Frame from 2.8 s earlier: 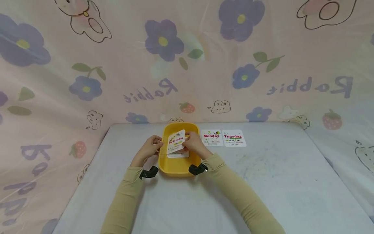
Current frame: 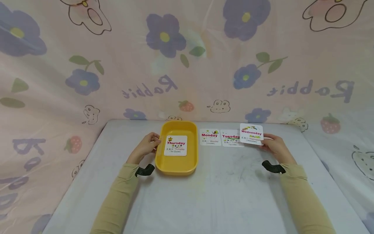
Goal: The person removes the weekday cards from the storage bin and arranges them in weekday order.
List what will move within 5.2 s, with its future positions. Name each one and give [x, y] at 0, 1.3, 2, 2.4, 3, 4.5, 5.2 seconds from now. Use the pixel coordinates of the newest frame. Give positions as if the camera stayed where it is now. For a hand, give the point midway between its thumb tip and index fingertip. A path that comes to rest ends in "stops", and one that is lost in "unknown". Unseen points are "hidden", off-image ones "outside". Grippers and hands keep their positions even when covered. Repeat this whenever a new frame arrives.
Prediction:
right hand: [265, 138] [269, 144] [268, 144] [271, 135] [220, 128] [188, 138] [185, 137]

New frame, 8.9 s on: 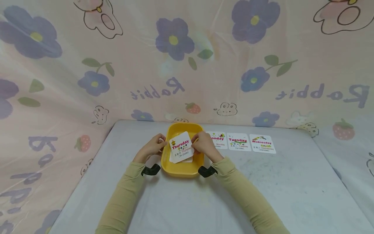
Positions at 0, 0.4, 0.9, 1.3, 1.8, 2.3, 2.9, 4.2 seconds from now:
Thursday card: [181, 147] [182, 144] [188, 137] [204, 137] [220, 144] [224, 155] [221, 159] [219, 161]
right hand: [194, 146] [194, 145] [201, 141] [217, 143] [234, 150] [237, 160] [235, 164] [232, 167]

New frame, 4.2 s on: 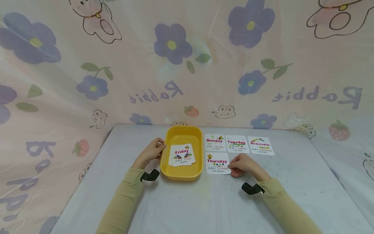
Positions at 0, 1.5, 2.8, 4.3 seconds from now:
right hand: [231, 169] [233, 171] [198, 139] [187, 140]

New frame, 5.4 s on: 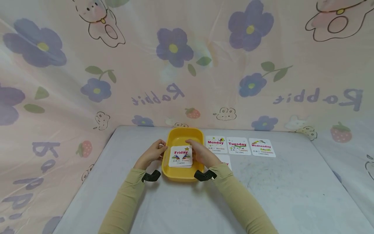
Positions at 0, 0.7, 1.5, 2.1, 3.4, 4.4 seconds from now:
Friday card: [181, 156] [180, 154] [177, 154] [180, 151] [230, 156] [246, 166]
right hand: [189, 143] [190, 143] [184, 150] [187, 148] [242, 154] [258, 167]

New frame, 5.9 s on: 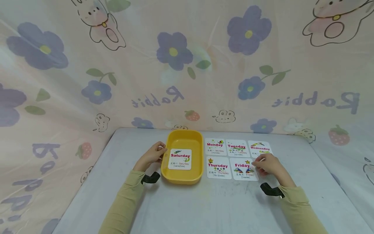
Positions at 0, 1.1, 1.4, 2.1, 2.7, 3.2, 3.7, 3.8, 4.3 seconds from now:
right hand: [257, 165] [202, 142] [193, 145] [189, 148] [190, 147] [188, 147] stops

